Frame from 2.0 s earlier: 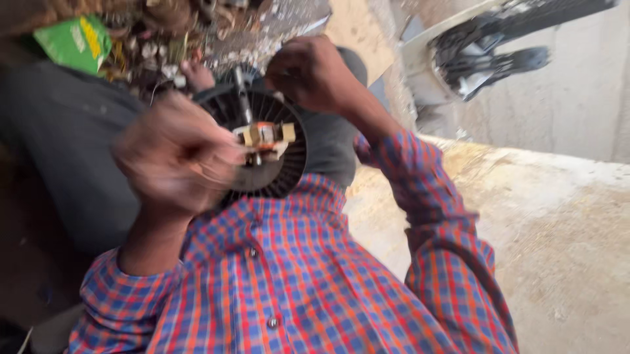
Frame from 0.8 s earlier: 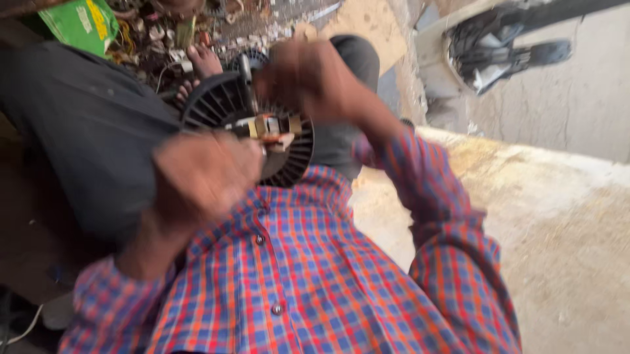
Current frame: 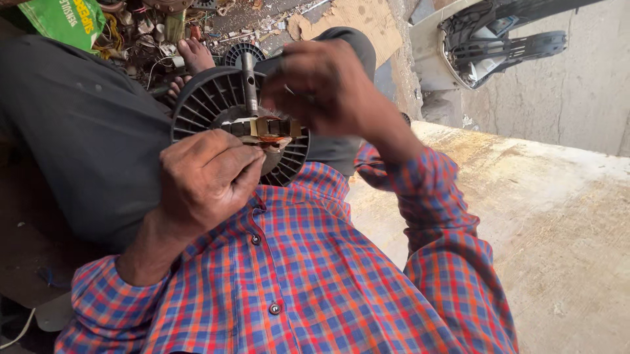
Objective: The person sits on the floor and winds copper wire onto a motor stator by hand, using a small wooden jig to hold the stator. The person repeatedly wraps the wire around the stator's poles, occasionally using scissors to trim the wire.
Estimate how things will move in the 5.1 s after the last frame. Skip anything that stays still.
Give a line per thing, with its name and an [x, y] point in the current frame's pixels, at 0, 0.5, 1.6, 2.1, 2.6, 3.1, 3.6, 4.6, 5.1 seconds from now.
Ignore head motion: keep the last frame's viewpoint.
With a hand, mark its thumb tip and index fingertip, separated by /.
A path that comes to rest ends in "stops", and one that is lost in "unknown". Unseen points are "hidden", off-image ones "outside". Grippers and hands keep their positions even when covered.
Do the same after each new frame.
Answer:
motor stator with metal shaft and copper coils: [262, 129] [256, 130] [256, 130] [256, 130] [256, 126] [269, 125] [248, 128] [260, 119] [265, 124]
left hand: [255, 148]/[247, 146] [276, 95]/[274, 84] [260, 157]/[264, 104] [255, 114]/[245, 79] [262, 104]/[259, 95] [258, 127]/[245, 124] [249, 157]/[243, 149] [293, 97]/[285, 79] [252, 108]/[243, 104]
right hand: [279, 111]/[282, 102] [297, 211]/[283, 200] [306, 195]/[310, 185] [322, 68]/[324, 63] [303, 170]/[299, 162] [283, 71]/[279, 61] [279, 140]/[266, 133] [322, 89]/[311, 84] [291, 67]/[285, 62]

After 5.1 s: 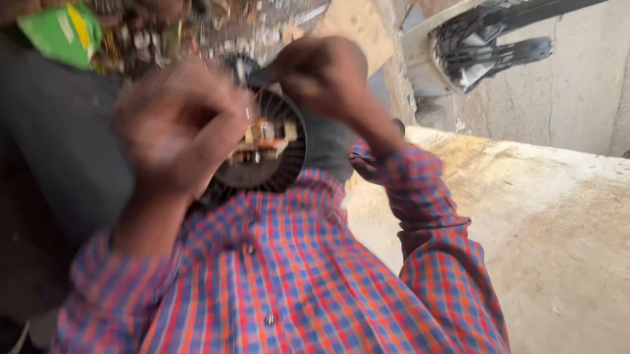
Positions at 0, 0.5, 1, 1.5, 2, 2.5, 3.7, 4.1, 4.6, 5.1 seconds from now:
motor stator with metal shaft and copper coils: [260, 134] [260, 134] [260, 134] [257, 134] [260, 136] [264, 138] [260, 113] [256, 112] [260, 108] [258, 117]
left hand: [247, 120]/[239, 116] [247, 162]/[245, 155] [249, 122]/[242, 111] [287, 118]/[285, 98] [282, 110]/[264, 94] [260, 161]/[249, 147] [257, 133]/[234, 77] [15, 22]/outside unknown
right hand: [285, 79]/[280, 74] [269, 108]/[264, 104] [281, 201]/[281, 193] [304, 178]/[294, 171] [316, 102]/[303, 87] [277, 118]/[276, 108] [299, 80]/[273, 71] [269, 133]/[259, 93] [259, 132]/[256, 95] [260, 138]/[256, 106]

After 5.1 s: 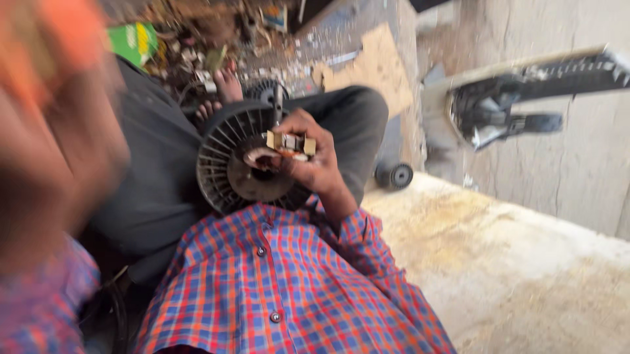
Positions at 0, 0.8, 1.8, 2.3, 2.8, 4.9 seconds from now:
motor stator with metal shaft and copper coils: [282, 147] [287, 142] [291, 138] [286, 139] stops
orange-handled scissors: [44, 44] [278, 200] [285, 190] [299, 202] [293, 182] hidden
left hand: [154, 96]/[114, 79] [283, 206]/[276, 206] [287, 194]/[285, 176] [301, 216]/[299, 205] [292, 208]/[291, 197] [281, 127]/[284, 105]
right hand: [279, 164]/[281, 136] [283, 160]/[283, 130] [286, 156]/[284, 128] [279, 157]/[278, 126] [277, 157]/[272, 124] [313, 142]/[295, 130]

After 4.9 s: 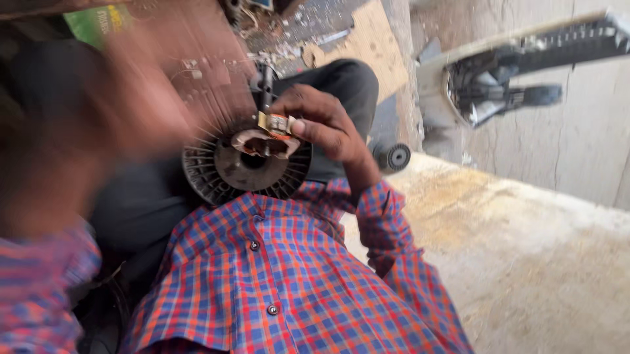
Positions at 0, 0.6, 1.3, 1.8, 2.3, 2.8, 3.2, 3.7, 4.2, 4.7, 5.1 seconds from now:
motor stator with metal shaft and copper coils: [270, 130] [275, 135] [271, 135] [272, 135] [270, 138] [277, 137] [266, 150] [269, 146] [268, 136] [270, 141] [270, 141]
left hand: [264, 115]/[264, 89] [268, 157]/[265, 128] [284, 160]/[285, 155] [299, 104]/[291, 89] [292, 110]/[289, 103] [284, 116]/[271, 112] [282, 134]/[278, 123] [276, 126]/[277, 117] [279, 107]/[277, 105] [270, 114]/[259, 111] [284, 176]/[279, 165]
right hand: [301, 129]/[283, 116] [294, 129]/[287, 123] [295, 170]/[291, 160] [302, 187]/[303, 183] [324, 132]/[311, 123] [297, 97]/[290, 91] [295, 168]/[296, 158] [312, 168]/[307, 152] [308, 199]/[298, 187] [302, 53]/[297, 45] [311, 156]/[302, 144]

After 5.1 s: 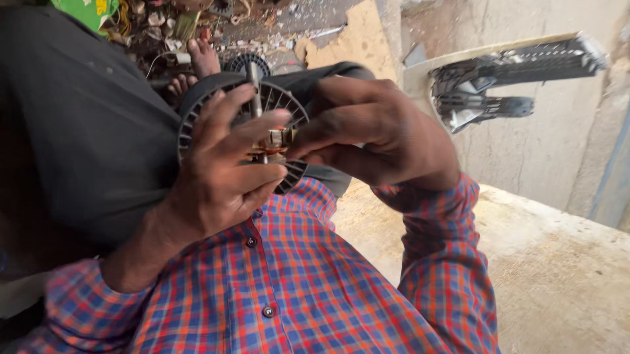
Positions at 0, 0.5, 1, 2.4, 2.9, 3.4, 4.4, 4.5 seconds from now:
motor stator with metal shaft and copper coils: [270, 139] [270, 139] [256, 138] [278, 132] [262, 132] [277, 125] [277, 125] [273, 119]
left hand: [276, 175]/[272, 162] [267, 147]/[256, 142] [270, 175]/[265, 163] [258, 141]/[255, 136] [272, 173]/[264, 167] [277, 101]/[278, 90] [289, 105]/[273, 92] [302, 96]/[294, 78]
right hand: [313, 156]/[305, 142] [295, 69]/[297, 66] [281, 146]/[277, 144] [285, 83]/[282, 74] [288, 146]/[274, 136] [293, 186]/[287, 180] [325, 65]/[325, 52] [319, 109]/[326, 102]

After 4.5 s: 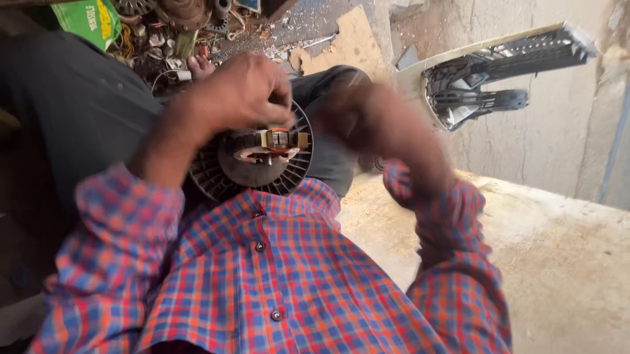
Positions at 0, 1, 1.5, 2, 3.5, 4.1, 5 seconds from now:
left hand: [297, 115]/[288, 99] [266, 168]/[268, 165] [259, 151]/[268, 136] [268, 142]/[250, 115] [288, 116]/[280, 105] [291, 119]/[278, 102] [277, 148]/[283, 133]
right hand: [314, 126]/[320, 118] [279, 113]/[274, 104] [277, 87]/[276, 80] [275, 86]/[273, 79] [319, 121]/[310, 113] [308, 109]/[305, 101] [287, 206]/[280, 194]

